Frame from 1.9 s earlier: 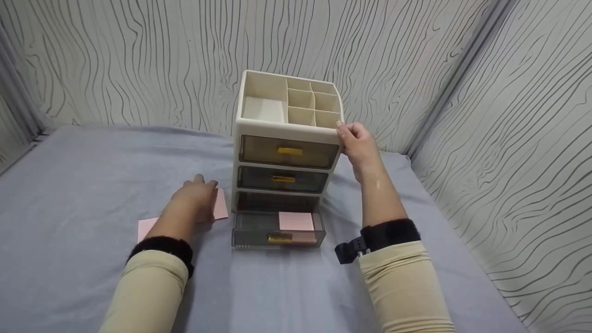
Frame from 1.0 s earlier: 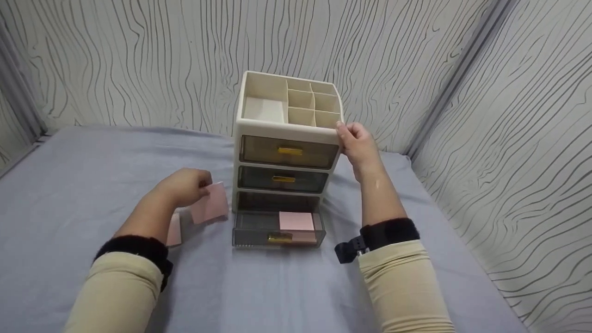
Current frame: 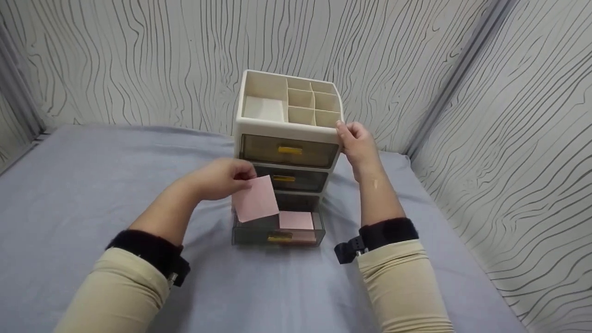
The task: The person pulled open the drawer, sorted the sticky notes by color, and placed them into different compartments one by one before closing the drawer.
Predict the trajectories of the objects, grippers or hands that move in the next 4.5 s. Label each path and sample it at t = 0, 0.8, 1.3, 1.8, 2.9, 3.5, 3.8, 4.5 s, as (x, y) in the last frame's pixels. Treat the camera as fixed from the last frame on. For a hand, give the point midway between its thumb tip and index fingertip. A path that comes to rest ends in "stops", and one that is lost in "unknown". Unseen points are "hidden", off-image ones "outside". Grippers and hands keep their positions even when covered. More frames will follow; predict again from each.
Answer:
pink sticky note pad: (255, 199) (259, 219) (259, 221) stops
left hand: (259, 194) (270, 213) (267, 215) (267, 217) (266, 223) (232, 202) (196, 218) (172, 233)

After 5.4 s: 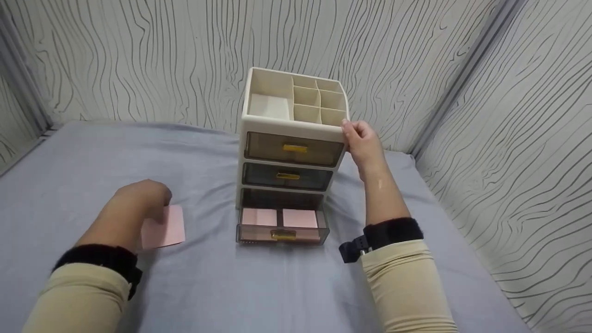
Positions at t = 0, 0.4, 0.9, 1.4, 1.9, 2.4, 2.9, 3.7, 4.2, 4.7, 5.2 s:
pink sticky note pad: (164, 228) (165, 223) (208, 201) (251, 195) (266, 209) (264, 217) (264, 217) (264, 219) (259, 216) (255, 213) (255, 213)
left hand: (173, 223) (177, 217) (211, 194) (253, 190) (272, 203) (272, 214) (268, 213) (270, 224) (290, 227) (294, 242) (293, 237)

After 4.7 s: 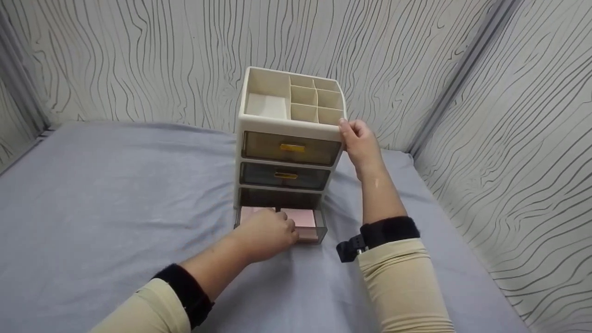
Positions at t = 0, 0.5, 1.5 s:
translucent drawer with gold handle: (280, 228) (280, 225) (281, 202)
left hand: (292, 242) (291, 236) (288, 213)

